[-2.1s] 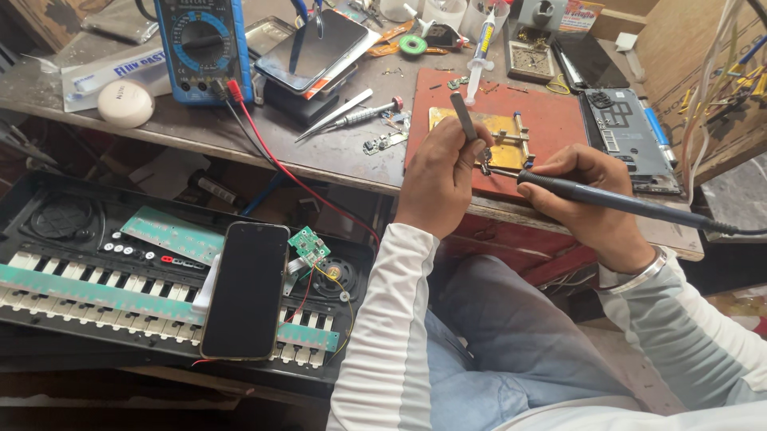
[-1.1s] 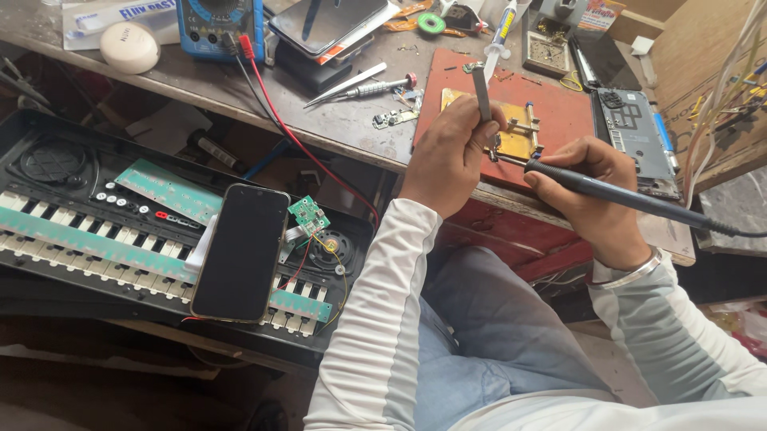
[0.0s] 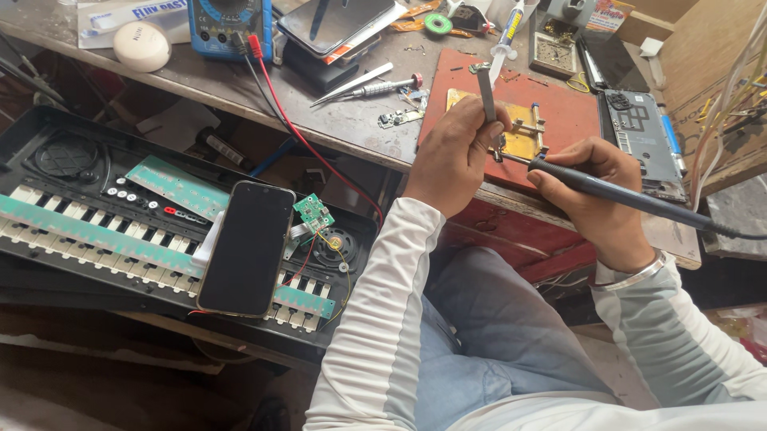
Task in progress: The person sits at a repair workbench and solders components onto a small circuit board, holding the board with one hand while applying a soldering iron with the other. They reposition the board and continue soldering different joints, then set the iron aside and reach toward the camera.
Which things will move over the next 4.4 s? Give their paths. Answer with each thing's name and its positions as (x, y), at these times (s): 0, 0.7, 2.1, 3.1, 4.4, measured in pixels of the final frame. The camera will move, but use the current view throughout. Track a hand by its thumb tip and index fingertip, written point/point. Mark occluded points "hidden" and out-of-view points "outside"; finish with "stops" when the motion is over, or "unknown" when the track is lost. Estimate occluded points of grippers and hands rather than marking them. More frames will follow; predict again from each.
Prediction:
dark blue soldering iron: (604, 189) (616, 201) (659, 167) (623, 156) (610, 148)
flat metal tweezers: (489, 105) (508, 131) (606, 23) (537, 9) outside
left hand: (497, 124)/(500, 120) (505, 133)/(510, 130) (543, 91)/(548, 87) (518, 81)/(521, 79) (502, 77)/(507, 73)
right hand: (535, 175)/(550, 164) (542, 184)/(559, 176) (579, 152)/(597, 141) (551, 144)/(566, 135) (542, 137)/(557, 128)

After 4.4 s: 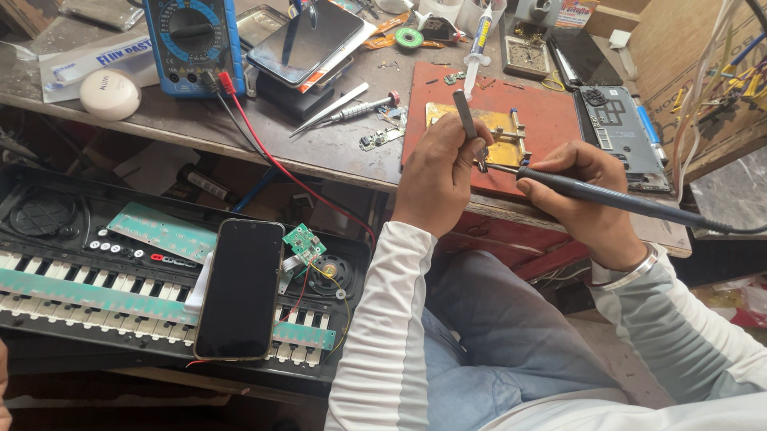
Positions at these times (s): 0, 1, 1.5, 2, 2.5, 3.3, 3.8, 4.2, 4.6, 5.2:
dark blue soldering iron: (594, 193) (628, 176) (645, 199) (666, 195) outside outside outside hidden hidden hidden
flat metal tweezers: (467, 123) (507, 98) (521, 108) (546, 127) (546, 69) hidden hidden hidden hidden hidden
left hand: (478, 138)/(482, 134) (494, 127)/(487, 136) (508, 132)/(502, 129) (518, 137)/(519, 121) (498, 116)/(531, 104) (459, 108)/(504, 66) (574, 70)/outside (629, 93)/outside (608, 117)/(685, 20) (496, 145)/(547, 51)
right hand: (525, 184)/(538, 174) (565, 157)/(580, 149) (579, 180)/(579, 166) (601, 167)/(625, 158) (720, 100)/(700, 73) outside outside outside outside outside

